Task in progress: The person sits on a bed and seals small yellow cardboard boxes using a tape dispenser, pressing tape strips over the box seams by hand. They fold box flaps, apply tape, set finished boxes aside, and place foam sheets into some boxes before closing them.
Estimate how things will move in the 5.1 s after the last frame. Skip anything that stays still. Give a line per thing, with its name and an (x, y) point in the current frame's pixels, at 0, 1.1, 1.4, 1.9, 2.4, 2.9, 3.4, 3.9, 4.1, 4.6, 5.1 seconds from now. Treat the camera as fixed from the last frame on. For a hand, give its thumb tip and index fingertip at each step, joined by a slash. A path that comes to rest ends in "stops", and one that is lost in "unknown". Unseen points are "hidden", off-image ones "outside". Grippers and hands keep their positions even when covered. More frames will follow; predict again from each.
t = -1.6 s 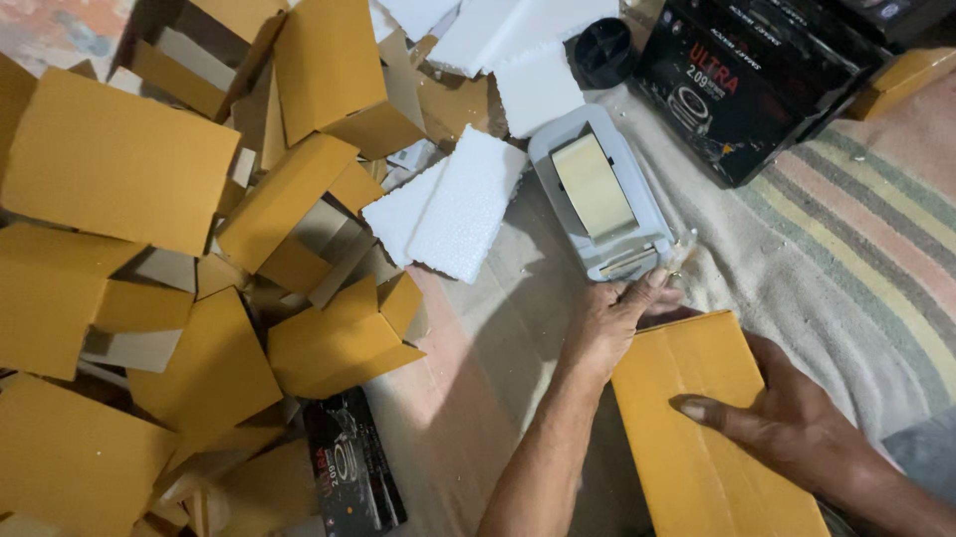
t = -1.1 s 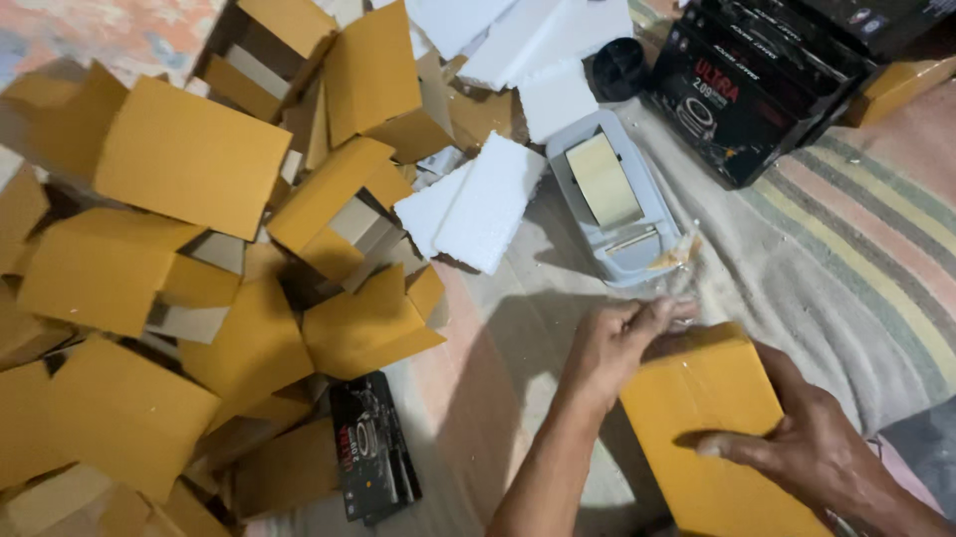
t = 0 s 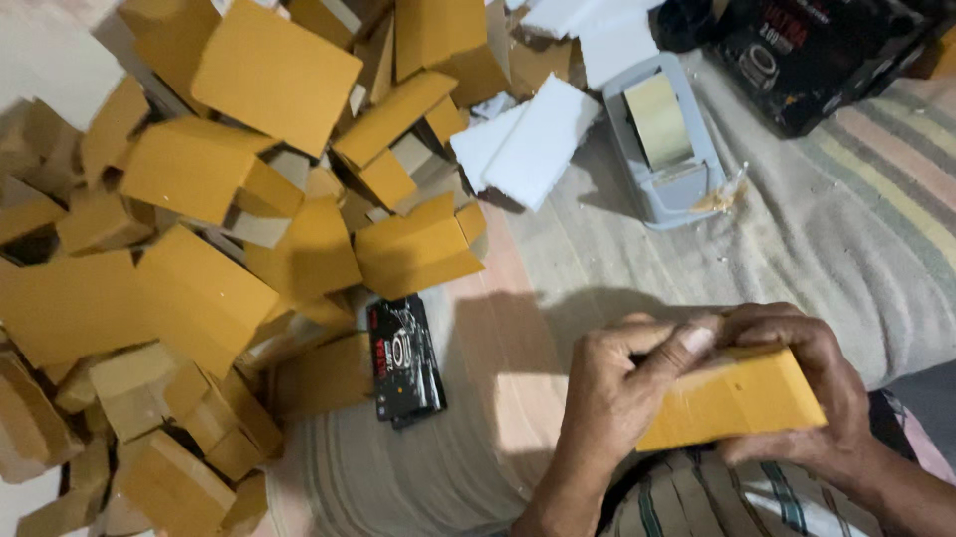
small taped yellow cardboard box: (726, 400) (590, 326) (595, 334) (569, 331) (578, 331) (557, 338) (559, 335) (577, 338) (578, 334) (571, 332) (550, 332)
left hand: (693, 334)/(700, 316) (516, 314)/(511, 337) (495, 349)/(516, 352) (487, 338)/(513, 343) (469, 352)/(510, 356) (482, 362)/(506, 358) (481, 342)/(493, 342) (470, 352)/(496, 349) (461, 346)/(504, 349) (463, 344)/(504, 340) (458, 352)/(484, 347)
right hand: (724, 438)/(744, 331) (677, 323)/(708, 255) (562, 427)/(551, 336) (576, 354)/(577, 276) (461, 349)/(456, 288) (563, 259)/(579, 239) (579, 258)/(592, 267) (479, 336)/(474, 261) (443, 328)/(446, 257) (441, 345)/(438, 279) (575, 257)/(583, 266)

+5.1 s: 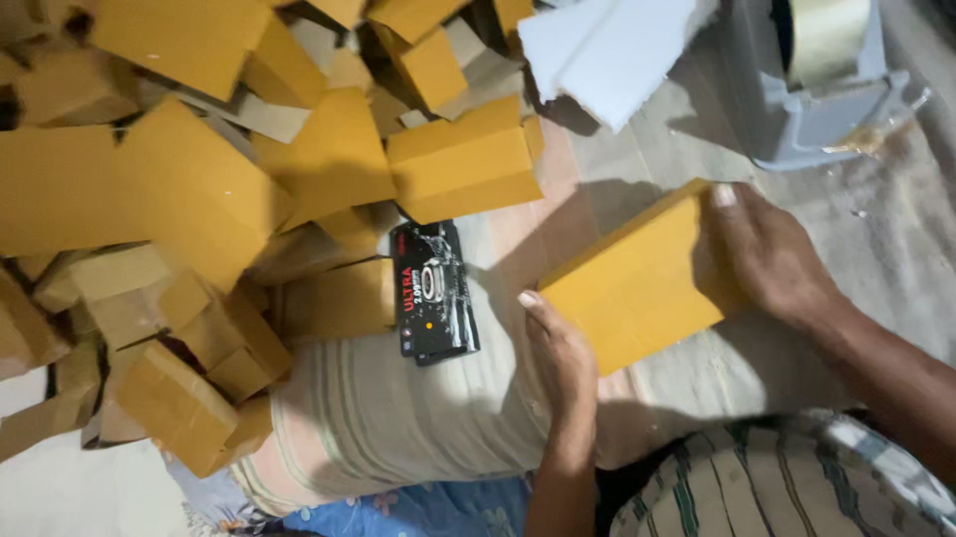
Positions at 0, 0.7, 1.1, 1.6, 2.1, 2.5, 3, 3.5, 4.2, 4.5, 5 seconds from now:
small taped yellow cardboard box: (645, 279) (683, 287) (683, 287) (683, 287) (702, 299) (769, 315) (875, 362) outside outside outside outside
left hand: (530, 291)/(549, 288) (561, 396)/(542, 325) (597, 385)/(575, 323) (594, 375)/(584, 329) (580, 342)/(595, 321) (709, 366)/(697, 294) (833, 411)/(782, 279) outside/(845, 263) outside/(928, 273) outside (936, 385)/(906, 271)
right hand: (724, 183)/(707, 200) (864, 314)/(863, 224) (583, 393)/(586, 276) (697, 289)/(708, 200) (794, 274)/(797, 219) (829, 291)/(819, 206) (944, 269)/(823, 171) (897, 307)/(861, 237) outside/(895, 194) outside outside

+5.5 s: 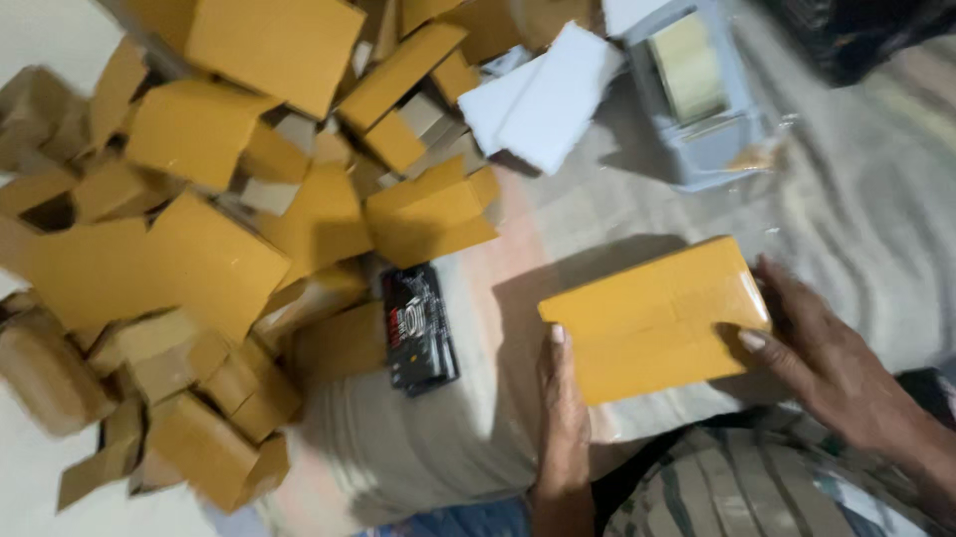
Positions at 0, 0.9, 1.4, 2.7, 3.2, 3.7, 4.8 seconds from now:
small taped yellow cardboard box: (657, 318) (617, 309) (638, 293) (634, 294) (620, 293) (624, 295) (557, 259)
left hand: (555, 331)/(582, 315) (516, 341)/(559, 320) (522, 331)/(556, 313) (524, 294)/(555, 296) (527, 289)/(541, 282) (544, 311)/(547, 302) (476, 308)/(481, 303)
right hand: (746, 337)/(773, 268) (602, 301)/(622, 221) (514, 283)/(515, 219) (504, 288)/(501, 221) (614, 253)/(618, 182) (694, 316)/(695, 249) (750, 182)/(784, 125)

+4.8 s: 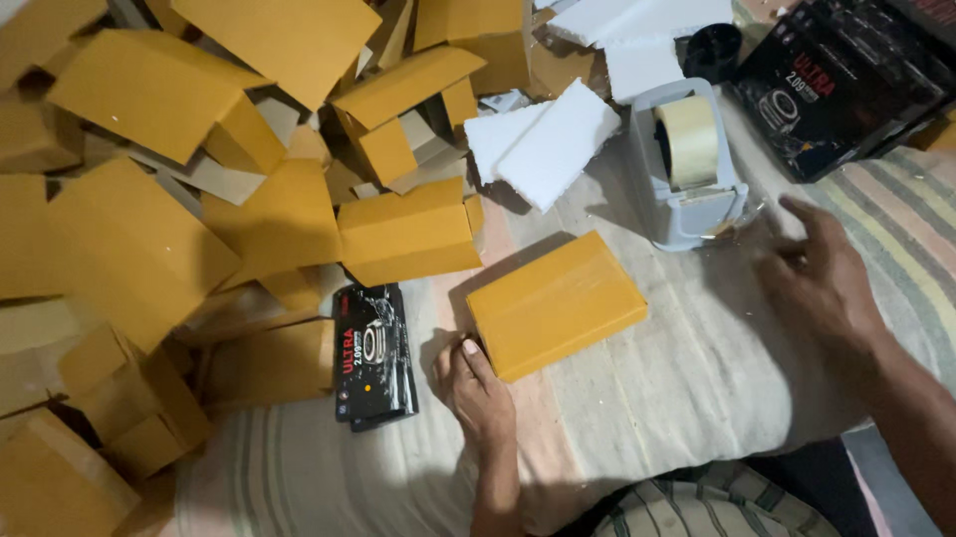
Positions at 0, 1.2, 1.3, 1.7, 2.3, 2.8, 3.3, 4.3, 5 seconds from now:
small taped yellow cardboard box: (556, 304) (556, 304) (556, 304) (556, 304) (556, 304) (556, 304) (556, 304) (645, 346) (641, 395)
left hand: (470, 346)/(471, 340) (475, 348)/(473, 336) (473, 345)/(475, 338) (476, 345)/(475, 336) (476, 344)/(475, 335) (476, 343)/(473, 336) (483, 349)/(478, 332) (612, 413)/(517, 346) (651, 443)/(589, 376)
right hand: (766, 256)/(793, 210) (720, 226)/(748, 217) (720, 215)/(747, 200) (729, 207)/(789, 172) (712, 221)/(762, 175) (696, 229)/(737, 198) (661, 302)/(670, 259) (666, 397)/(666, 349) (672, 440)/(672, 402)

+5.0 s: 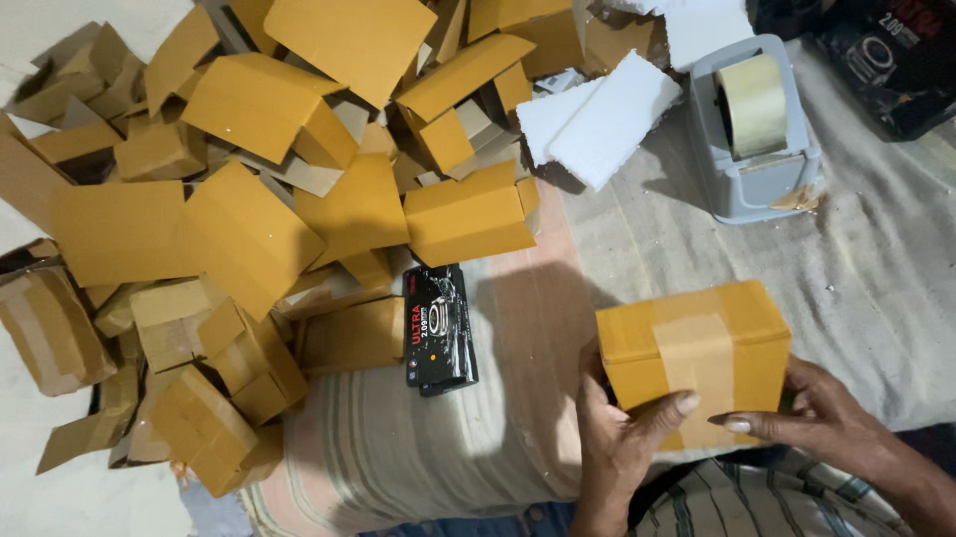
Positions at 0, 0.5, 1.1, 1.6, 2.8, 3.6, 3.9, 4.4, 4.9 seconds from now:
small taped yellow cardboard box: (696, 362) (662, 364) (613, 372) (677, 377) (695, 322) stops
strip of clear tape: hidden hidden hidden hidden (757, 129) (766, 188) (773, 202) (761, 191) (762, 228)
left hand: (687, 394)/(630, 335) (759, 444)/(569, 358) (628, 428)/(570, 365) (613, 332)/(577, 294) (768, 225)/(785, 181) (712, 177)/(769, 180) (748, 164)/(762, 184) (725, 146)/(765, 178) (776, 167)/(775, 184)
right hand: (731, 410)/(735, 373) (721, 413)/(734, 344) (700, 445)/(679, 384) (726, 390)/(735, 368) (750, 121)/(787, 82) (785, 179)/(811, 149) (784, 198)/(783, 211) (795, 185)/(783, 192) (791, 232)/(780, 240)

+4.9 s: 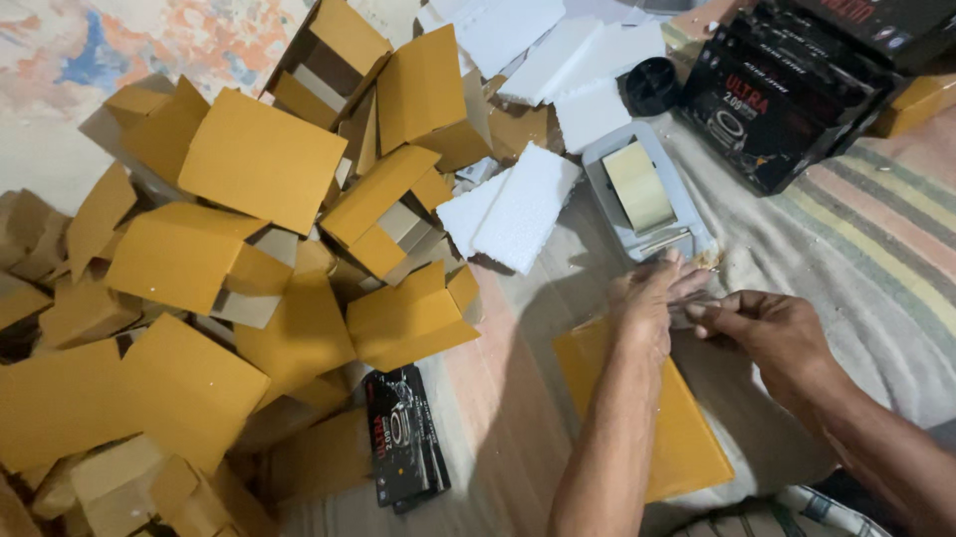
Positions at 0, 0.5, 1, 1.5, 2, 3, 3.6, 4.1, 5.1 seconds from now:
small taped yellow cardboard box: (642, 406) (642, 406) (642, 406) (642, 406) (642, 406) (646, 403) (628, 392) (630, 405) (647, 417)
strip of clear tape: (680, 306) (696, 292) (719, 314) (652, 352) (589, 336) (604, 335) (603, 345) (604, 371) (627, 396)
left hand: (676, 251)/(682, 260) (694, 256)/(701, 268) (717, 282)/(702, 292) (625, 369)/(621, 343) (566, 363)/(552, 340) (567, 361)/(558, 357) (597, 390)/(558, 367) (598, 406)/(559, 397) (646, 453)/(545, 404)
right hand: (705, 309)/(698, 316) (714, 307)/(703, 306) (717, 337)/(710, 343) (695, 351)/(674, 320) (606, 332)/(580, 281) (626, 330)/(638, 297) (634, 361)/(649, 290) (623, 383)/(653, 321) (669, 364)/(674, 344)

